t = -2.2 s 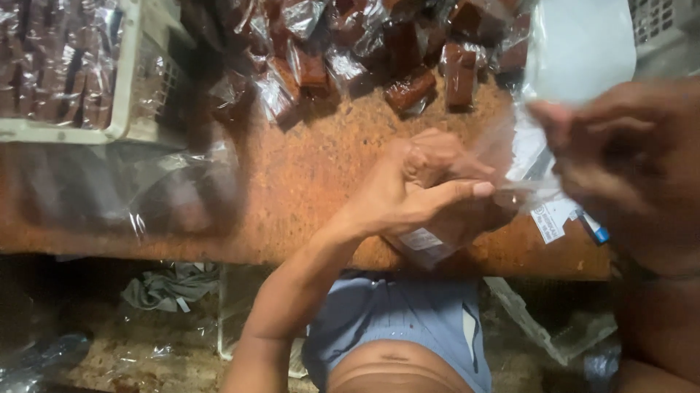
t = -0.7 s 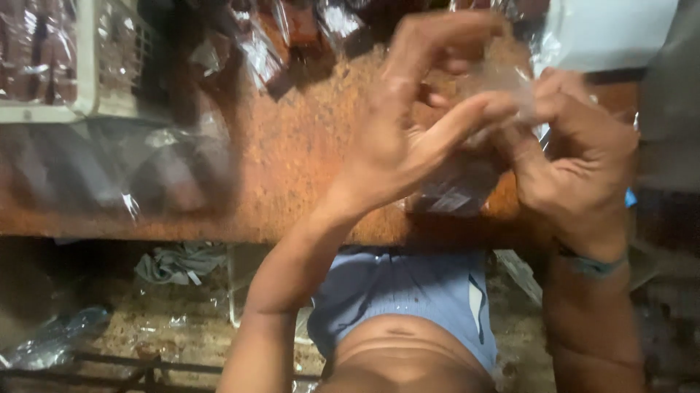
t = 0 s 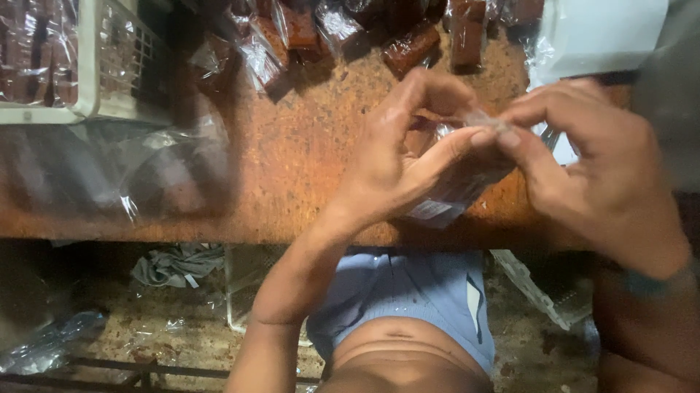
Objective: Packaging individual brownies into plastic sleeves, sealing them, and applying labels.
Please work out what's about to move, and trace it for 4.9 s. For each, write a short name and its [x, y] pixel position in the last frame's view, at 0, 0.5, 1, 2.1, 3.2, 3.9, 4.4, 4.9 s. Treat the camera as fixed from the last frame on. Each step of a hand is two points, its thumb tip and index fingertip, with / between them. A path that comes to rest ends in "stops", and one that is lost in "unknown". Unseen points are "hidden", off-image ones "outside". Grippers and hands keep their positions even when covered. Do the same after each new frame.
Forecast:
labelled plastic pack of brownies: [454, 180] [460, 174] [449, 172] [482, 176] [479, 146] [437, 162] [410, 215] hidden
black and pink stapler: hidden hidden [557, 122] [600, 135] [592, 78] [544, 144] stops
left hand: [478, 137]/[471, 110] [477, 113]/[466, 62] [450, 126]/[450, 132] [497, 145]/[494, 140] [488, 182]/[464, 120] [405, 155]/[382, 98] [391, 196]/[402, 179] unknown
right hand: [504, 131]/[498, 128] [482, 158]/[500, 132] [523, 121]/[571, 111] [662, 110]/[584, 101] outside/[589, 45] [484, 129]/[508, 159] [446, 180]/[431, 132] [447, 165]/[433, 152]

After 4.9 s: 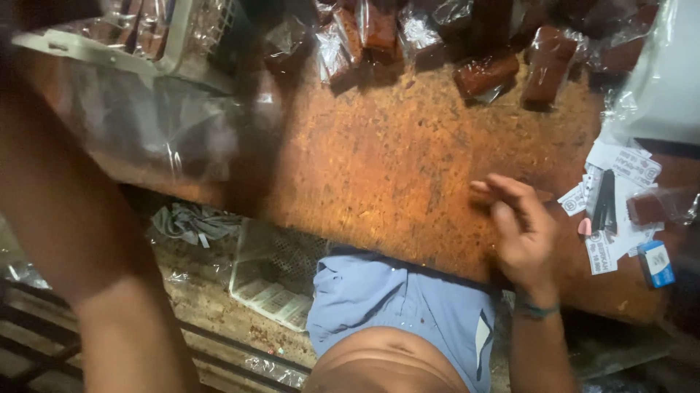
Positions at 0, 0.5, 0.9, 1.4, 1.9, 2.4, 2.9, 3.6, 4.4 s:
clear plastic sleeve: hidden hidden [233, 125] [407, 163] [382, 157] [372, 146] [365, 132] [366, 132] [376, 133]
wrapped brownie: [548, 68] [548, 68] [548, 68] [548, 68] [548, 68] [548, 64] [476, 164] [462, 190] [449, 181]
wrapped brownie: [487, 76] [487, 76] [487, 76] [487, 76] [487, 76] [487, 76] [487, 76] [465, 172] [451, 174]
right hand: [496, 198]/[484, 182] outside/[624, 368] [468, 202]/[469, 188] [452, 193]/[450, 192] [444, 181]/[452, 165] [534, 86]/[557, 56] [495, 128]/[509, 115] [477, 218]/[454, 196] [439, 187]/[452, 156]

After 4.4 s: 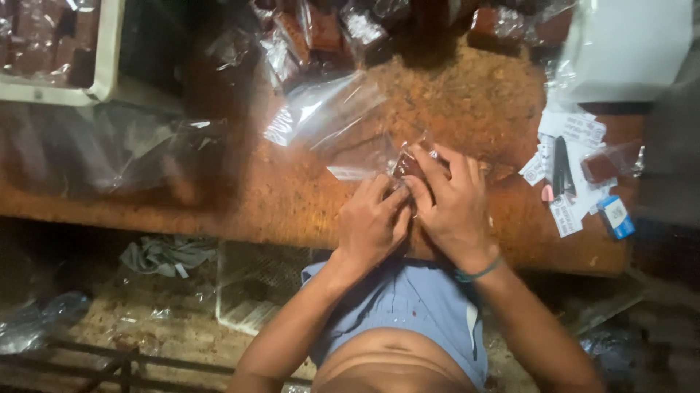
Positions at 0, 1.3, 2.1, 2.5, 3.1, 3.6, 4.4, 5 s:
clear plastic sleeve: [339, 131] [343, 128] [388, 146] [428, 131] [422, 141] stops
wrapped brownie: [418, 169] [447, 156] [449, 228] [466, 190] [434, 175] [431, 144] hidden hidden
wrapped brownie: [418, 162] [447, 149] [450, 222] [466, 186] [434, 171] [431, 140] stops
wrapped brownie: [498, 26] [498, 26] [498, 26] [498, 26] [498, 26] [498, 26] [405, 119] [379, 131]
left hand: [405, 202]/[411, 191] [390, 200]/[404, 170] [429, 206]/[449, 180] [428, 201]/[416, 188] [415, 206]/[418, 175] [408, 216]/[415, 163] [381, 137]/[384, 118] [372, 153]/[373, 128]
right hand: [409, 176]/[416, 145] [458, 170]/[444, 117] [460, 225]/[441, 197] [478, 189]/[469, 167] [450, 213]/[460, 200] [437, 161]/[445, 127] [435, 125]/[438, 105] unknown

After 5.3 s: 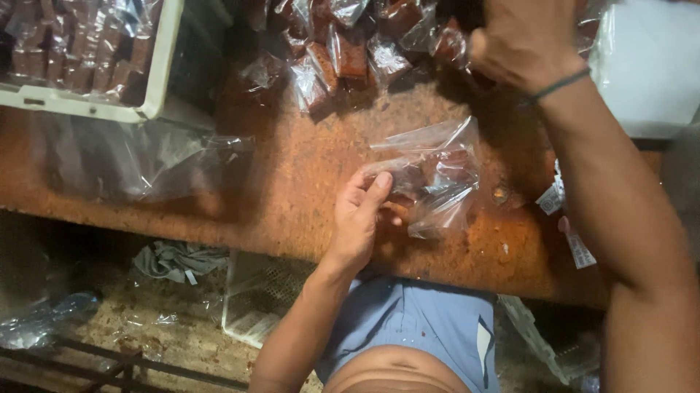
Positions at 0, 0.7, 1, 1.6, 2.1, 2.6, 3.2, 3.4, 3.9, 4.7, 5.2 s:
clear plastic sleeve: [440, 175] [440, 175] [440, 175] [446, 168] [443, 170] [443, 175] [439, 176] [438, 174] [445, 176] [435, 173] [449, 185]
wrapped brownie: [452, 169] [452, 169] [452, 169] [452, 169] [452, 169] [452, 169] [452, 169] [452, 169] [452, 169] [437, 151] [433, 136]
wrapped brownie: [396, 177] [436, 186] [462, 228] [514, 201] [452, 250] [465, 269] [465, 272] [471, 267] [467, 214] hidden hidden
wrapped brownie: hidden [523, 228] [475, 236] [519, 197] [460, 247] [472, 263] [471, 266] [476, 264] [469, 209] [450, 193] [453, 199]
left hand: [387, 178]/[397, 170] [414, 193]/[424, 168] [434, 214]/[460, 203] [443, 211]/[445, 204] [428, 227]/[419, 192] [426, 226]/[419, 196] [429, 229]/[420, 198] [431, 229]/[422, 198] [432, 239]/[434, 199] [422, 241]/[428, 196] [449, 154]/[450, 143]

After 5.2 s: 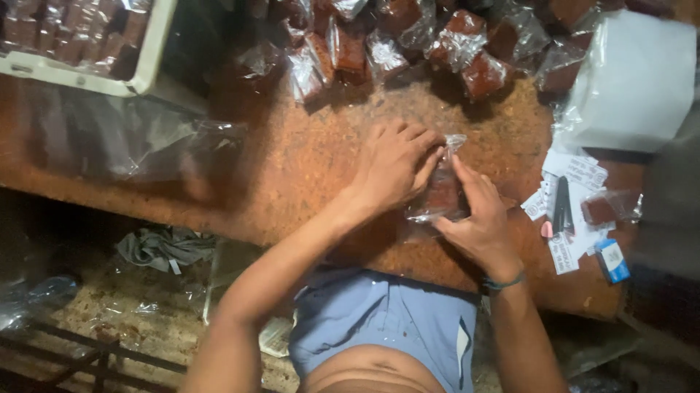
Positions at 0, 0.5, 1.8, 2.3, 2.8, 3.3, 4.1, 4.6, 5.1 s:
clear plastic sleeve: [437, 183] [422, 168] [420, 160] [420, 160] [420, 160] [421, 170] [419, 165] [420, 169] [423, 171]
wrapped brownie: [440, 196] [431, 188] [421, 164] stops
wrapped brownie: [485, 75] [485, 75] [386, 151] [404, 163] [448, 235] [492, 214] [442, 226] [440, 219] hidden
wrapped brownie: [459, 40] [459, 40] [463, 47] [495, 92] [465, 234] [492, 208] [438, 220] [436, 213] [434, 210]
left hand: [440, 154]/[441, 143] [430, 224]/[444, 203] [409, 161]/[395, 133] [388, 163]/[407, 148] [451, 233]/[440, 219] [414, 226]/[418, 217] [406, 232]/[406, 197] [412, 236]/[412, 203] [413, 241]/[405, 197]
right hand: [430, 214]/[454, 156] [435, 208]/[455, 158] [436, 66]/[459, 23] [514, 124]/[510, 94] [453, 272]/[461, 212] [480, 220]/[494, 183] [442, 241]/[449, 209] [434, 244]/[442, 253] [430, 234]/[472, 195]

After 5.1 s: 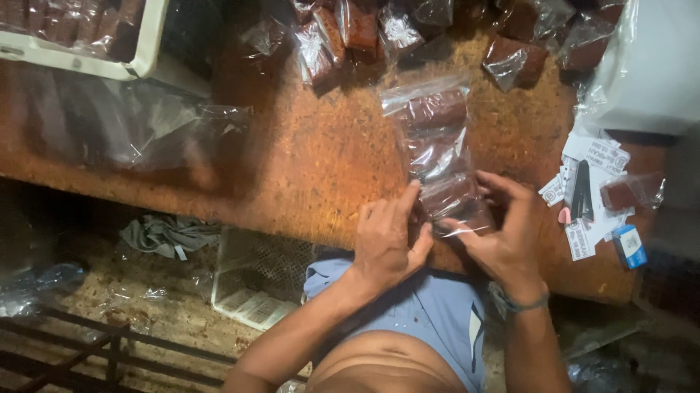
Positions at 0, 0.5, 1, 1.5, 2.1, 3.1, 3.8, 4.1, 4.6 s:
clear plastic sleeve: [437, 156] [437, 149] [427, 138] [424, 127] [429, 127] [428, 131] [422, 127] [426, 129] [430, 135]
wrapped brownie: [436, 108] [437, 105] [418, 80] [416, 66] [416, 66] [416, 66] [416, 66] [410, 67] [417, 69]
wrapped brownie: [436, 153] [436, 149] [427, 124] [422, 110] [422, 110] [422, 110] [422, 110] [422, 114] [426, 115]
wrapped brownie: [448, 196] [443, 185] [432, 161] [427, 150] stops
wrapped brownie: [514, 62] [514, 62] [514, 62] [515, 57] [415, 160] [504, 189] [448, 208] [443, 195] [440, 187]
wrapped brownie: [530, 20] [530, 20] [530, 20] [530, 20] [537, 9] [508, 185] [451, 214] [446, 199] [440, 192]
left hand: [425, 228]/[419, 183] [434, 221]/[443, 202] [440, 221]/[440, 214] [446, 195]/[431, 186] [393, 154]/[417, 130] [422, 206]/[437, 188] [418, 227]/[420, 191] [423, 229]/[429, 196] [428, 245]/[443, 217]
right hand: [443, 221]/[488, 180] [446, 204]/[484, 170] [450, 182]/[454, 182] [505, 84]/[526, 64] [538, 34]/outside [486, 199]/[509, 162] [457, 219]/[456, 188] [444, 218]/[463, 204] [444, 206]/[469, 193]

